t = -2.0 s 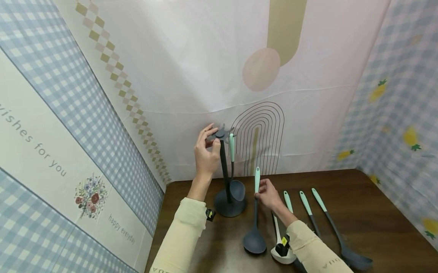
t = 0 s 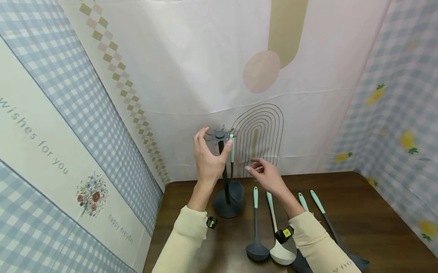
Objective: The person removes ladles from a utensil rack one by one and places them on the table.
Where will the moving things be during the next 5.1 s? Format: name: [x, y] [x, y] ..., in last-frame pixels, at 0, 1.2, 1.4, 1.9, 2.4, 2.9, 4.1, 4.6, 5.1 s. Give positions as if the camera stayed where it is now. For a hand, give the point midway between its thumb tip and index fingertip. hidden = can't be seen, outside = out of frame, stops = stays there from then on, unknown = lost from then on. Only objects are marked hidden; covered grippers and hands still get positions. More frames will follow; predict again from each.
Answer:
dark serving ladle with mint handle: [232, 169] [219, 178] [219, 178] [224, 179] [227, 182] [232, 180] [234, 207] [234, 214] [234, 214]
left hand: [220, 135] [207, 129] stops
right hand: [249, 164] [218, 163] [218, 163] [221, 164] [223, 166] [231, 164] [235, 187] [235, 193] [236, 195]

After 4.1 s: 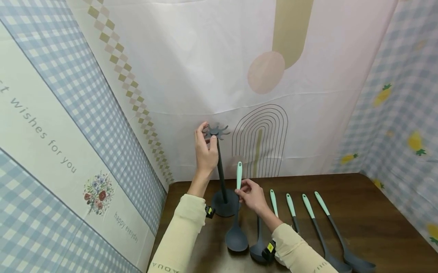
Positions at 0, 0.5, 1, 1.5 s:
dark serving ladle with mint handle: [237, 208] [237, 214] [238, 215] [236, 221]
right hand: [238, 188] [239, 194] [239, 195] [239, 201]

